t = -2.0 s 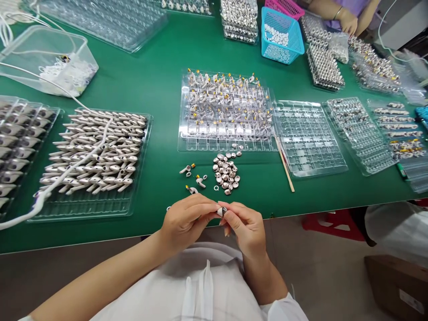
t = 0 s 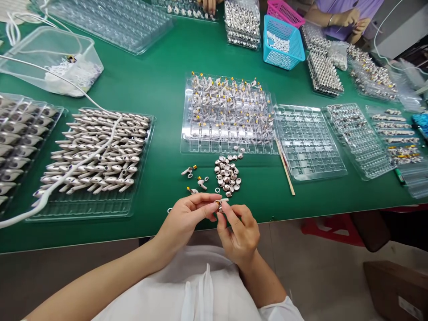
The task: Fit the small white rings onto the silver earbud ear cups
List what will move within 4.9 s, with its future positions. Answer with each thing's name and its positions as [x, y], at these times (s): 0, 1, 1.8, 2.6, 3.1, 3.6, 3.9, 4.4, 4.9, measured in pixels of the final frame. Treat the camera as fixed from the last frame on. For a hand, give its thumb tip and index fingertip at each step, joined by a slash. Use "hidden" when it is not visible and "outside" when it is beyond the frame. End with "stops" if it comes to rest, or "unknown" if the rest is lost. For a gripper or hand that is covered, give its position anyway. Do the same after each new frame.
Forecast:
silver and white earbud: [221, 204] [222, 208] [226, 206] [229, 208] [227, 209] [224, 209] [222, 211] [222, 212] [219, 210]
left hand: [218, 204]/[220, 200] [225, 205]/[224, 203] [225, 208]/[231, 202] [224, 212]/[228, 206] [222, 213]/[226, 208] [220, 213]/[222, 209] [218, 214]/[223, 210] [219, 217]/[224, 212] [216, 213]/[224, 207]
right hand: [222, 216]/[223, 203] [224, 220]/[224, 208] [229, 213]/[229, 201] [233, 210]/[229, 202] [232, 209]/[225, 204] [229, 210]/[225, 201] [227, 210]/[222, 205] stops

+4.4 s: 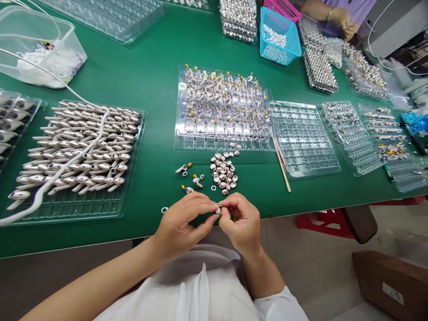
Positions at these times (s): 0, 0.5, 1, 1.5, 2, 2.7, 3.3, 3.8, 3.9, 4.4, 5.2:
left hand: [215, 216]/[221, 210] [212, 212]/[221, 205] [212, 215]/[221, 210] [209, 216]/[220, 209] [207, 213]/[220, 207] [215, 213]/[219, 206] [215, 209]/[215, 205] [214, 208]/[213, 205] [214, 209]/[213, 205] [210, 210]/[211, 207] [214, 205]/[216, 201]
right hand: [224, 210]/[220, 209] [222, 209]/[215, 207] [222, 211]/[217, 210] [223, 215]/[217, 208] [221, 217]/[217, 207] [221, 216]/[218, 208] [219, 216]/[217, 210] [217, 217]/[216, 210] [216, 218]/[214, 212] [216, 218]/[214, 211] [217, 214]/[215, 208]

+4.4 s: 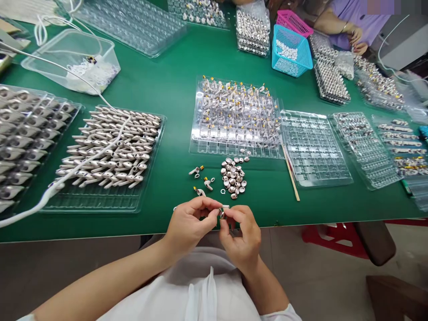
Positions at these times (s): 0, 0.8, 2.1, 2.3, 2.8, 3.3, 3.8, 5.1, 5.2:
silver and white earbud: [222, 212] [224, 210] [233, 205] [233, 207] [228, 214] [225, 219] stops
left hand: [220, 212]/[221, 210] [225, 208]/[226, 205] [226, 210]/[234, 204] [226, 211]/[232, 208] [225, 215]/[229, 213] [223, 223]/[228, 219] [219, 222]/[228, 224] stops
right hand: [225, 221]/[225, 214] [226, 217]/[226, 211] [236, 214]/[236, 206] [235, 215]/[234, 207] [230, 220]/[228, 212] [228, 224]/[225, 217] stops

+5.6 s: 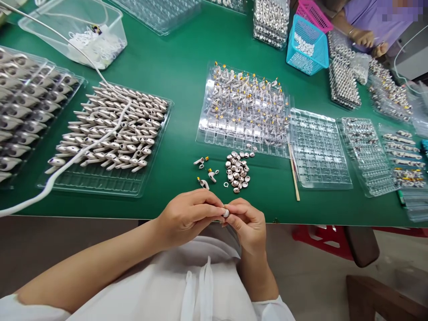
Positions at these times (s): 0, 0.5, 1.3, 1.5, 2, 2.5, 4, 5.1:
right hand: [226, 219]/[228, 210] [225, 220]/[229, 211] [225, 219]/[223, 212] [226, 220]/[224, 213] [227, 219]/[225, 214] [224, 222]/[221, 208] [225, 215]/[220, 204] [225, 214]/[221, 201]

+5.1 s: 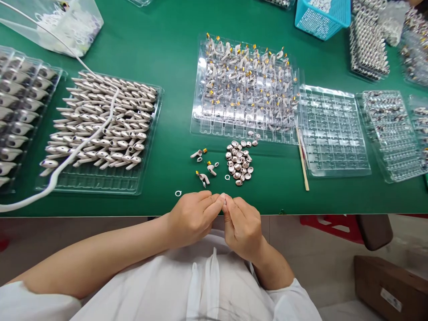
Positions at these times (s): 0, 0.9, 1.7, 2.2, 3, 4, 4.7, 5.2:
silver and white earbud: [225, 202] [225, 202] [226, 204] [224, 213] [225, 215] [227, 222] [225, 223] [223, 216]
left hand: [216, 206]/[231, 204] [217, 205]/[229, 203] [215, 208]/[229, 208] [222, 215]/[217, 211] [223, 219]/[219, 210] [226, 228]/[231, 212] [224, 228]/[230, 213] [223, 219]/[227, 206]
right hand: [226, 209]/[222, 196] [226, 210]/[222, 195] [227, 211]/[220, 196] [227, 220]/[221, 205] [229, 222]/[222, 207] [230, 230]/[223, 217] [228, 231]/[221, 216] [226, 223]/[220, 208]

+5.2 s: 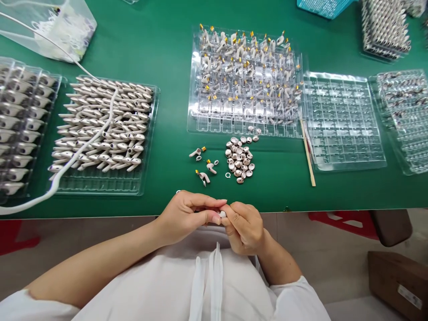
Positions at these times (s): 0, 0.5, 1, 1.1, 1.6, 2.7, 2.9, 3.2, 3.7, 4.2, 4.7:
silver and white earbud: [223, 215] [229, 204] [227, 203] [226, 204] [227, 206] [225, 204] [229, 201] [229, 203] [230, 206] [217, 241] [210, 221]
left hand: [223, 219]/[227, 205] [220, 210]/[230, 207] [218, 207]/[228, 205] [217, 209]/[228, 206] [216, 210]/[230, 210] [213, 207]/[225, 213] [218, 204]/[231, 205] [221, 204]/[232, 205] [222, 211]/[235, 210] [213, 244]/[220, 244] [208, 227]/[209, 222]
right hand: [226, 222]/[219, 207] [232, 210]/[224, 196] [227, 210]/[222, 194] [227, 211]/[222, 196] [228, 213]/[221, 215] [226, 209]/[219, 209] [230, 209]/[223, 198] [232, 211]/[228, 193] [233, 214]/[229, 199] [221, 245]/[215, 233] [213, 223]/[210, 221]

